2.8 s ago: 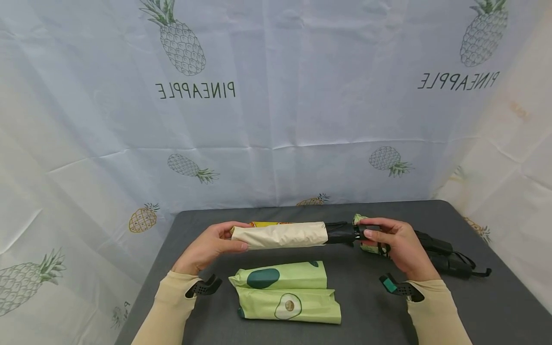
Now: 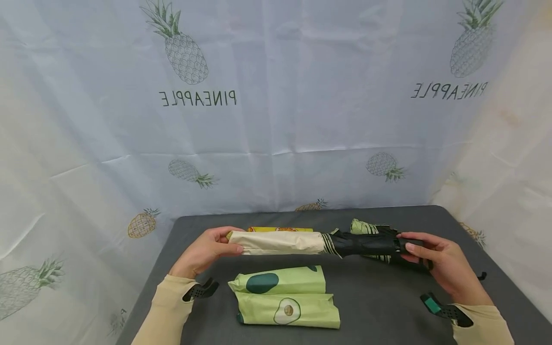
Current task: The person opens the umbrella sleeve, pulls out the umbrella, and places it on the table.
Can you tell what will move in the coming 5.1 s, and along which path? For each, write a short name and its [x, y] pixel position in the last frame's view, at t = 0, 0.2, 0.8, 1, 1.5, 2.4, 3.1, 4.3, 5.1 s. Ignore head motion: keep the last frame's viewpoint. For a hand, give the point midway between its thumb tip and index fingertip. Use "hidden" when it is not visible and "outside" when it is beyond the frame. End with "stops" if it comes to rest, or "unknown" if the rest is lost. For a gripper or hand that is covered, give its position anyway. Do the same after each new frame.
cream umbrella sleeve: [277, 242] [275, 244] [271, 256] [273, 258] [272, 260] [275, 260] [274, 265] stops
black umbrella with green striped tip: [357, 244] [371, 246] [399, 264] [406, 268] [422, 275] hidden [427, 284] stops
yellow orange-print umbrella sleeve: [280, 229] [280, 229] [280, 229] [280, 229] [280, 229] [280, 229] [274, 234] [264, 241] [270, 253]
black umbrella with yellow tip: hidden hidden [322, 239] [322, 239] [322, 239] [322, 239] [319, 232] [322, 239] [333, 251]
left hand: [242, 244] [241, 245] [243, 256] [243, 260] [242, 264] [246, 257] [253, 239] [245, 245] [256, 254]
right hand: [407, 242] [416, 244] [443, 266] [451, 271] [470, 278] unknown

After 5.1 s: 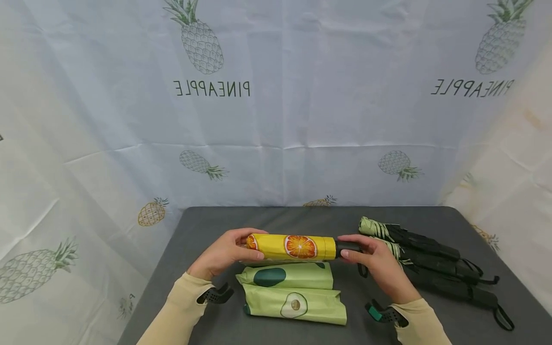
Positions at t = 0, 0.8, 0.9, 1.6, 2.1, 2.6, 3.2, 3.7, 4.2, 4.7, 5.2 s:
yellow orange-print umbrella sleeve: [292, 247] [289, 244] [289, 243] [287, 242] [286, 242] [285, 241] [286, 241] [284, 239] [282, 239] stops
black umbrella with yellow tip: [342, 248] [342, 245] [342, 245] [341, 243] [340, 242] [340, 242] [342, 241] stops
left hand: [265, 247] [262, 245] [261, 245] [260, 244] [259, 243] [258, 243] [257, 244] [254, 243] stops
right hand: [342, 247] [354, 241] [355, 240] [359, 239] [361, 237] [363, 237] [366, 236] [371, 234] [374, 233] [377, 233] [379, 232]

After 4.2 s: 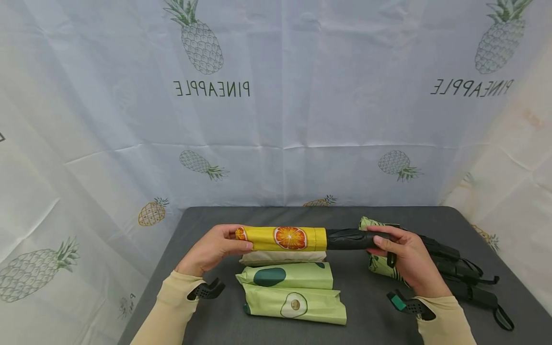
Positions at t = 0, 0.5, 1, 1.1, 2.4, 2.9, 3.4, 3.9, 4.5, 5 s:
yellow orange-print umbrella sleeve: [281, 239] [279, 237] [278, 235] [278, 236] [273, 234] [272, 233] [271, 233] [269, 234] [264, 233] [273, 229]
black umbrella with yellow tip: [338, 240] [338, 238] [339, 237] [339, 237] [348, 235] [350, 235] [353, 235] [355, 236] [373, 240] [406, 264]
left hand: [251, 242] [250, 241] [249, 240] [249, 240] [244, 239] [244, 239] [243, 239] [241, 239] [237, 240] [249, 231]
right hand: [373, 233] [376, 233] [378, 232] [379, 232] [387, 230] [391, 230] [394, 230] [396, 231] [416, 238] [451, 263]

